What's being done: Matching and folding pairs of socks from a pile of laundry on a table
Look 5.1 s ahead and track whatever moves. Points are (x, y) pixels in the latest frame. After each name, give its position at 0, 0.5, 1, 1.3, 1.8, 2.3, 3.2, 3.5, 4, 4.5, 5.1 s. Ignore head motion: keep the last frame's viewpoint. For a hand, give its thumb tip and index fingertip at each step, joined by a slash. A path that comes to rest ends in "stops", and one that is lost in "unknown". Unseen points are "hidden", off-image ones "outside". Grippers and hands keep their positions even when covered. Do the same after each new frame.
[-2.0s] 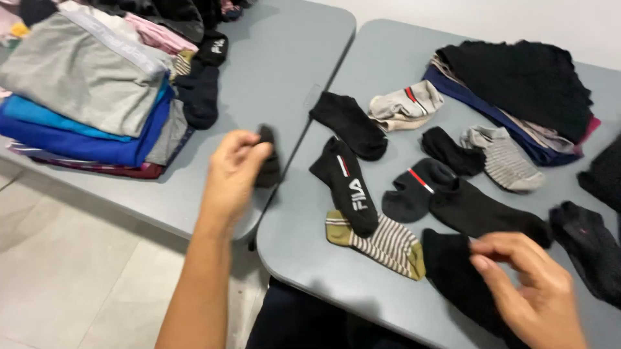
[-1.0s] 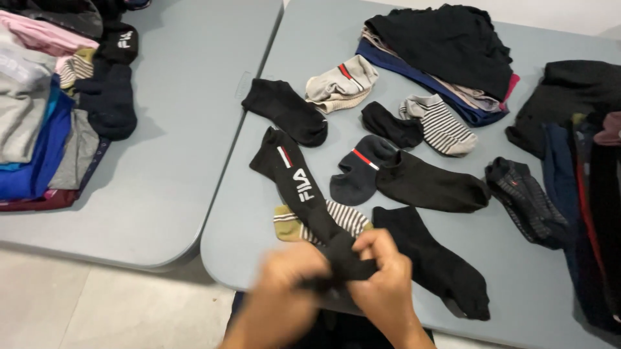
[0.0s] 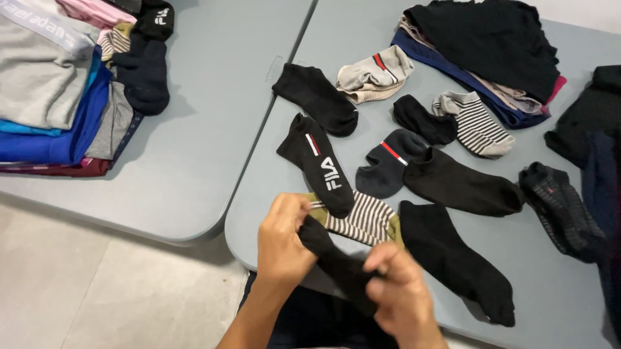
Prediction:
plain black ankle sock: (340, 267) (363, 253) (375, 243) (361, 258) (348, 265) (337, 266) (294, 236) (294, 229) (303, 232) (282, 226) (282, 226)
plain black ankle sock: (461, 185) (461, 185) (461, 185) (461, 185) (461, 185) (461, 185) (461, 185) (461, 185) (461, 185) (457, 179) (406, 225)
left hand: (308, 226)/(311, 216) (347, 258)/(368, 235) (300, 216)/(312, 210) (320, 234)/(334, 235) (334, 263)/(335, 258) (335, 267)/(329, 233) (256, 186)/(232, 210) (260, 193)/(242, 189) (288, 207)/(288, 193) (188, 201)/(188, 202) (328, 239)/(331, 237)
right hand: (368, 288)/(370, 266) (430, 237)/(376, 230) (474, 233)/(468, 237) (407, 252)/(416, 230) (337, 279)/(348, 260) (386, 259)/(389, 254) (347, 240)/(342, 231) (336, 244)/(335, 229) (384, 288)/(362, 270) (486, 201)/(478, 192) (432, 191)/(439, 198)

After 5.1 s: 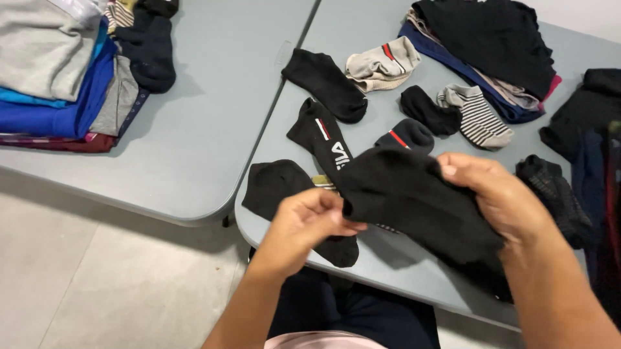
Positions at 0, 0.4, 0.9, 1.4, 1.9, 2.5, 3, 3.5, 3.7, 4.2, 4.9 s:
plain black ankle sock: (419, 204) (419, 217) (411, 209) (428, 232) (423, 240) (439, 262) (442, 263) (422, 300) (422, 266) (434, 239) (431, 213)
left hand: (345, 214)/(347, 213) (343, 215)/(348, 205) (367, 188)/(382, 177) (406, 241)/(397, 247) (384, 210)/(393, 219) (416, 296)/(411, 250) (448, 324)/(450, 304) (395, 313)/(370, 303) (389, 287)/(419, 238) (359, 218)/(369, 208) (398, 210)/(408, 197)
right hand: (443, 172)/(449, 180) (429, 190)/(413, 196) (439, 218)/(436, 204) (390, 266)/(405, 244) (462, 257)/(450, 245) (478, 283)/(468, 272) (437, 245)/(441, 226) (431, 272)/(432, 249) (439, 253)/(410, 240) (513, 242)/(510, 240) (453, 215)/(448, 214)

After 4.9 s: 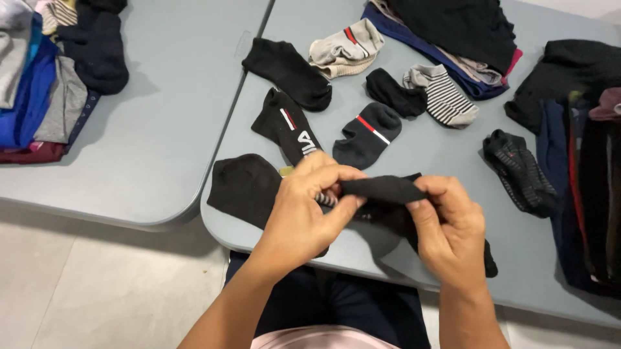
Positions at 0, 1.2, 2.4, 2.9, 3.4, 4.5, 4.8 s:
plain black ankle sock: (250, 192) (261, 210) (482, 183) (483, 178) (483, 178) (483, 178) (490, 180)
plain black ankle sock: (383, 196) (268, 204) (487, 177) (488, 174) (488, 174) (488, 174) (496, 175)
left hand: (360, 196)/(368, 182) (238, 174)/(218, 156) (419, 197)/(421, 183) (380, 190)/(391, 172) (391, 242)/(402, 209) (406, 179)/(418, 188) (450, 143)/(455, 148)
right hand: (416, 196)/(412, 195) (305, 237)/(324, 227) (522, 203)/(540, 195) (513, 225)/(506, 227) (468, 250)/(471, 256) (506, 226)/(513, 204) (529, 211)/(523, 201)

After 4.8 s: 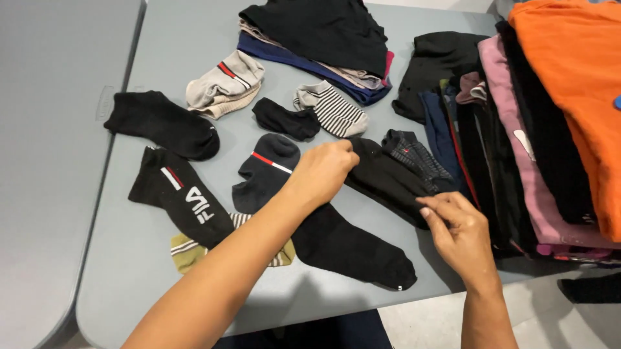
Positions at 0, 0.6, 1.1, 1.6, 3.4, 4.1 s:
plain black sock: hidden hidden (299, 310) (250, 290) (407, 217) (391, 199)
left hand: (343, 159)/(350, 162) (320, 313)/(330, 315) (242, 316)/(257, 317) (243, 275)/(241, 261) (399, 164)/(394, 167) (138, 110)/(131, 92)
right hand: (425, 208)/(418, 200) (468, 318)/(453, 310) outside/(367, 336) (422, 245)/(423, 227) (432, 261)/(452, 220) unknown

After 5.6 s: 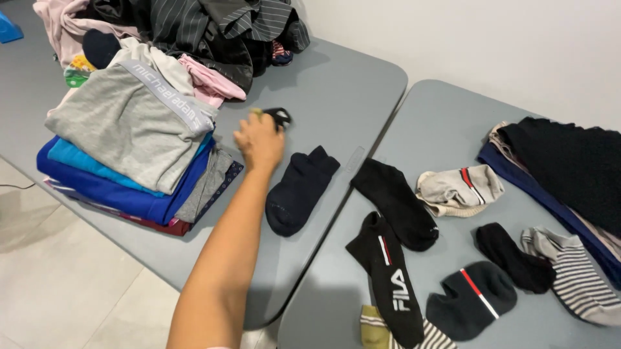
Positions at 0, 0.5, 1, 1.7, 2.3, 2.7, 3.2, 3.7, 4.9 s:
striped sock with olive cuff and toe: (412, 336) (412, 336) (412, 336) (412, 336) (412, 336) outside outside outside outside
striped sock with olive cuff and toe: (255, 115) (296, 160) (253, 247) outside outside outside outside outside outside
black FILA sock: (388, 276) (388, 276) (388, 276) (388, 276) (389, 252) (385, 248) stops
black FILA sock: (277, 118) (312, 171) (299, 178) stops
left hand: (281, 128)/(269, 127) (296, 181)/(288, 159) (255, 231)/(252, 213) outside (391, 311)/(400, 285) outside outside/(382, 339) outside/(386, 339) outside

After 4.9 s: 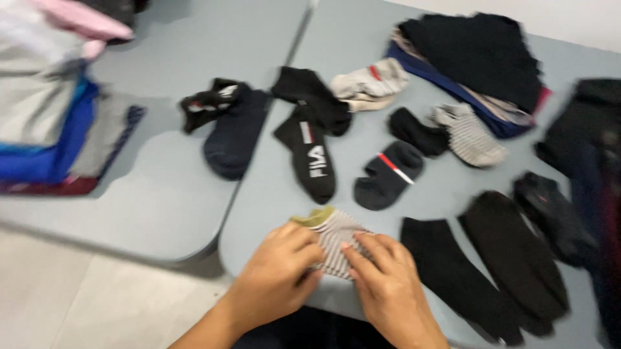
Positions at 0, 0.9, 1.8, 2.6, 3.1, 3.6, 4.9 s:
striped sock with olive cuff and toe: (333, 248) (387, 301) (527, 261) (542, 221) hidden hidden hidden
striped sock with olive cuff and toe: (338, 240) (401, 294) (574, 260) (571, 219) (590, 215) stops
black FILA sock: (210, 104) (210, 104) (210, 104) (210, 104) (210, 104) (260, 114) (373, 283)
left hand: (325, 270)/(317, 266) (360, 300)/(380, 266) (530, 215)/(504, 204) (543, 182)/(534, 174) (386, 103)/(399, 83) (254, 125)/(257, 112) (353, 234)/(342, 205)
right hand: (352, 268)/(344, 247) (425, 332)/(421, 314) (578, 288)/(582, 260) (578, 255)/(568, 238) unknown

